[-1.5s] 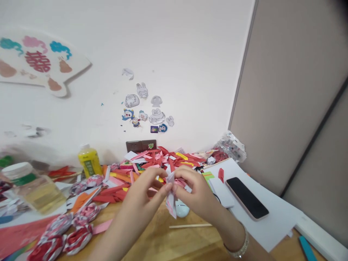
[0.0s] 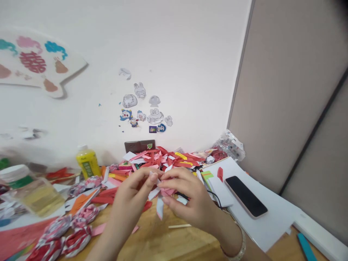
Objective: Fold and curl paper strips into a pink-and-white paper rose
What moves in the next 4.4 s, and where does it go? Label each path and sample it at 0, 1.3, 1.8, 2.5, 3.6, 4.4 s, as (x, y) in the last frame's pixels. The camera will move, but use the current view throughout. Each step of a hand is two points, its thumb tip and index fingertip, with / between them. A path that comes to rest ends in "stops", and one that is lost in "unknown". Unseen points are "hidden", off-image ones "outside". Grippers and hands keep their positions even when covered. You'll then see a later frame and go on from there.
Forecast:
pink-and-white paper rose: (164, 190) (163, 192) (158, 195) (162, 191) (164, 188) (166, 172)
left hand: (159, 174)/(160, 180) (148, 169)/(151, 173) (158, 179)/(154, 175) (161, 173)/(162, 173) (161, 174)/(160, 176) (146, 169)/(149, 155)
right hand: (166, 194)/(157, 189) (170, 195)/(159, 193) (166, 202)/(152, 199) (162, 201)/(156, 184) (163, 201)/(160, 186) (179, 171)/(175, 174)

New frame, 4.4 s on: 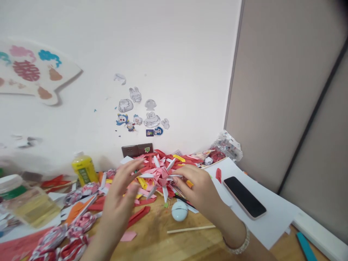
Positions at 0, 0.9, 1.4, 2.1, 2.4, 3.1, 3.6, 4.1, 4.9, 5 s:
pink-and-white paper rose: (161, 176) (154, 245) (154, 248) (154, 242) (155, 244) (153, 249) stops
thin wooden stick: (198, 228) (198, 228) (198, 228) (186, 225) (187, 231) (188, 232) (188, 239) (191, 242) (194, 249) (195, 248)
left hand: (140, 175)/(144, 160) (155, 248)/(147, 215) (158, 254)/(159, 233) (159, 253)/(160, 229) (158, 252)/(157, 229) (158, 254)/(158, 234) (155, 256)/(156, 231) (153, 255)/(154, 229) (155, 257)/(155, 233) (155, 256)/(155, 232)
right hand: (174, 175)/(170, 178) (163, 234)/(160, 236) (179, 228)/(177, 230) (163, 224)/(160, 233) (163, 229)/(160, 234) (157, 237)/(158, 245) (155, 242)/(155, 246) (157, 244)/(157, 249) (160, 252)/(158, 248) (160, 251)/(158, 248)

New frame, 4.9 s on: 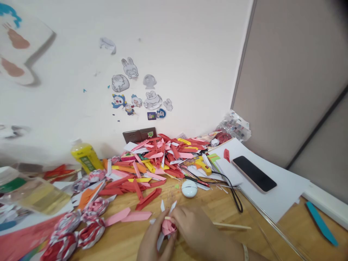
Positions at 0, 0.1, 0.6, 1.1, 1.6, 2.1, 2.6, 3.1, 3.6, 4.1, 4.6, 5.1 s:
thin wooden stick: (213, 224) (213, 223) (210, 217) (208, 220) (208, 220) (208, 220) (208, 221) (208, 221) (208, 221) (209, 218) stops
right hand: (175, 226)/(173, 223) (175, 226)/(173, 224) (171, 216)/(175, 221) (172, 217)/(173, 221) (172, 217)/(172, 221) (173, 219)/(174, 222) (172, 218)/(174, 223) (173, 215)/(175, 220) (174, 217)/(174, 221) (171, 215)/(175, 218) (173, 217)/(174, 222) (173, 219)/(173, 224)

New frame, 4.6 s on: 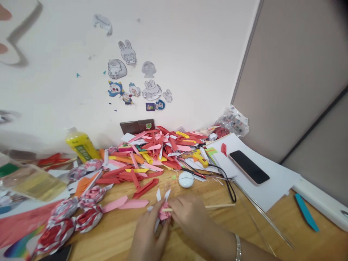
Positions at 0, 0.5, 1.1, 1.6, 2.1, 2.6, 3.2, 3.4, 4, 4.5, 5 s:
thin wooden stick: (202, 207) (202, 206) (201, 207) (202, 204) (203, 204) (204, 199) (205, 203) (206, 202) (205, 207) stops
left hand: (167, 215)/(167, 200) (167, 218)/(166, 198) (168, 218)/(166, 199) (167, 217)/(166, 199) (168, 217)/(166, 200) (166, 210)/(163, 193) (167, 217)/(160, 198) (164, 212)/(160, 201) (164, 210)/(160, 202) (164, 215)/(162, 204) (163, 215)/(163, 205)
right hand: (169, 206)/(170, 210) (169, 207)/(169, 212) (170, 207)/(170, 214) (167, 209)/(169, 210) (170, 204)/(170, 210) (174, 197)/(170, 192) (174, 198)/(175, 204) (175, 196)/(176, 203) (174, 201)/(172, 200) (170, 208)/(172, 210) (168, 209)/(174, 212)

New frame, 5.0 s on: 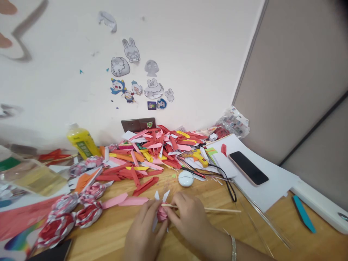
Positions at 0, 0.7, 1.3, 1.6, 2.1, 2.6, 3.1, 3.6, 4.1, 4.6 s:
right hand: (168, 207)/(173, 210) (169, 205)/(172, 210) (168, 210)/(164, 209) (168, 211)/(167, 213) (164, 212)/(169, 215) (166, 209)/(169, 215) (169, 206)/(172, 213) stops

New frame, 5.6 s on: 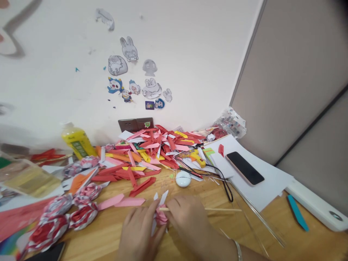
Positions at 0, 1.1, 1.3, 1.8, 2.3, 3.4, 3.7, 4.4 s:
pink-and-white paper rose: (161, 215) (160, 214) (160, 214) (160, 214) (161, 215) (160, 212) (160, 212) (162, 204)
right hand: (164, 204)/(170, 213) (170, 204)/(169, 214) (170, 203)/(167, 210) (169, 203)/(168, 214) (163, 204)/(169, 213) (165, 208)/(165, 210) (167, 203)/(165, 207) (174, 192)/(171, 198)

